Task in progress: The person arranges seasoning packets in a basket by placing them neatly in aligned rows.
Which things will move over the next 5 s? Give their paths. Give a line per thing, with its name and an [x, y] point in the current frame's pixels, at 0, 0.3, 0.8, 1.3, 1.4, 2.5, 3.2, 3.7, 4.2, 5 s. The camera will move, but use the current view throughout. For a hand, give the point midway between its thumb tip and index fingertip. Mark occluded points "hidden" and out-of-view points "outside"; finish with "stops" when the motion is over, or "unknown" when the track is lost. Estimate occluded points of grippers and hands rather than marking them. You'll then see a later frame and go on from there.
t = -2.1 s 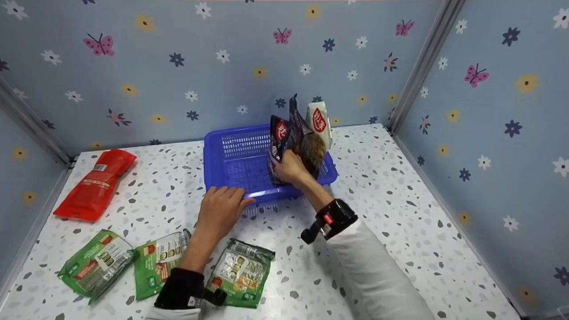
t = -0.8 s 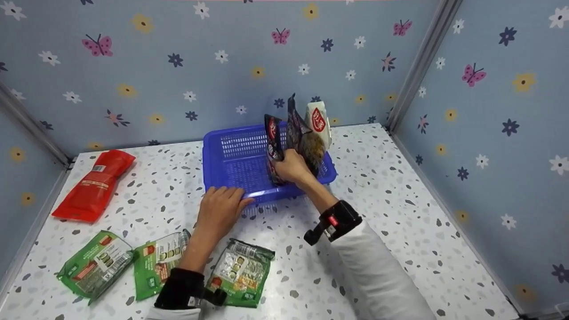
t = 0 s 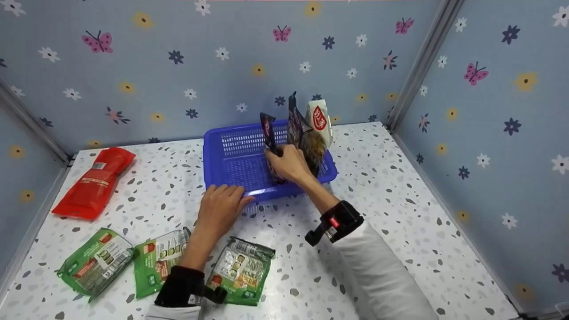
right hand: [263, 152] [272, 150] [277, 148] [271, 149] [269, 148] [264, 157] [268, 158] [268, 158] [274, 162] [269, 160]

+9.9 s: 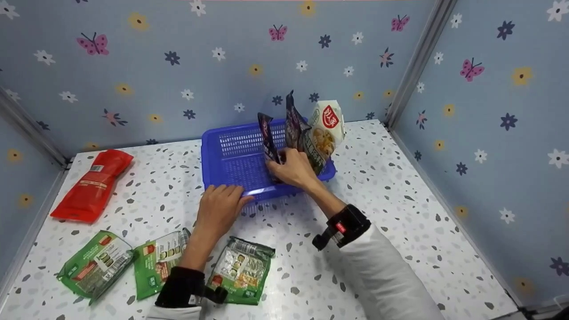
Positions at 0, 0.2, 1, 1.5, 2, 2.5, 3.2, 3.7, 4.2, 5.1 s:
right hand: [267, 156] [266, 157] [273, 164] [273, 163] [270, 167] [274, 163] [267, 162] [267, 156] [270, 157] [266, 155]

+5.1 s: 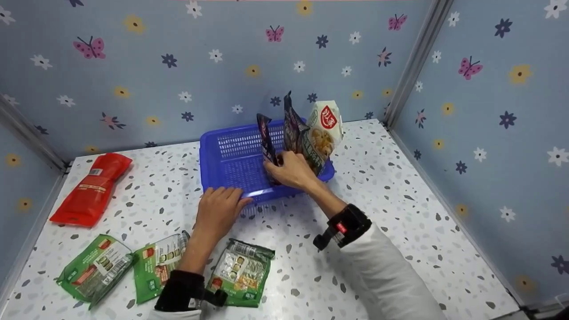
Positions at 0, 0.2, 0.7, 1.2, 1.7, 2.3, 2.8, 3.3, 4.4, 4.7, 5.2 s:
red seasoning pouch: [92, 189] [92, 189] [92, 189] [92, 189] [92, 189] [92, 189] [94, 187] [95, 186] [96, 187] [96, 188] [102, 173]
left hand: [240, 194] [240, 194] [240, 195] [240, 195] [237, 190] [128, 178] [78, 183] [76, 195] [74, 192] [66, 190] [64, 174]
right hand: [264, 157] [268, 158] [275, 157] [277, 177] [274, 183] stops

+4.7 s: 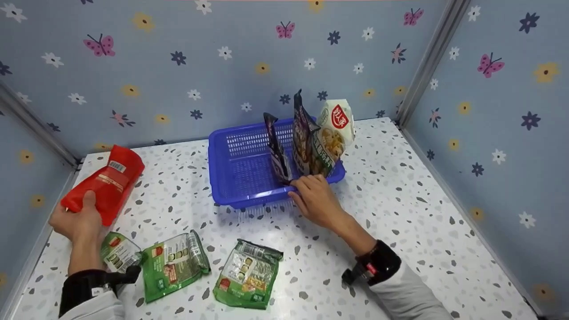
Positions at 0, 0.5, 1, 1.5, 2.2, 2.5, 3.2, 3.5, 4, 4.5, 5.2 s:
red seasoning pouch: [107, 186] [112, 173] [162, 174] [244, 192] [261, 197] [263, 193] [257, 158] [250, 161] [249, 162] [234, 159] [264, 167]
left hand: [78, 187] [75, 172] [123, 166] [206, 180] [233, 184] [224, 171] [250, 172] [259, 179] [260, 178] [240, 172] [242, 169]
right hand: [283, 185] [283, 184] [289, 174] [288, 174] [283, 197] [284, 193] [281, 178] [275, 182] [273, 183] [275, 170] [278, 169]

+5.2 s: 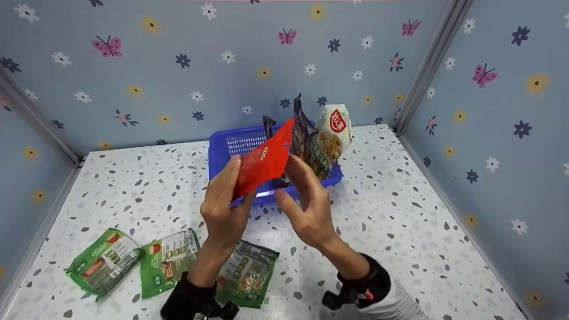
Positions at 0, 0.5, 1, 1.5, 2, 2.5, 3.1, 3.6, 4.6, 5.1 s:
dark purple seasoning packet with red logo: [269, 127] [269, 127] [269, 127] [269, 127] [269, 127] [269, 127] [269, 127] [269, 127] [278, 136] [284, 136]
red seasoning pouch: [262, 164] [274, 177] [278, 175] [292, 163] [312, 150] [310, 151] [241, 144] [238, 133] [257, 139] [260, 132]
left hand: [241, 167] [254, 176] [259, 179] [263, 182] [244, 185] [243, 194] stops
right hand: [276, 168] [278, 170] [288, 164] [301, 153] [327, 140] [320, 144] [236, 134] [230, 123] [249, 125] [251, 122]

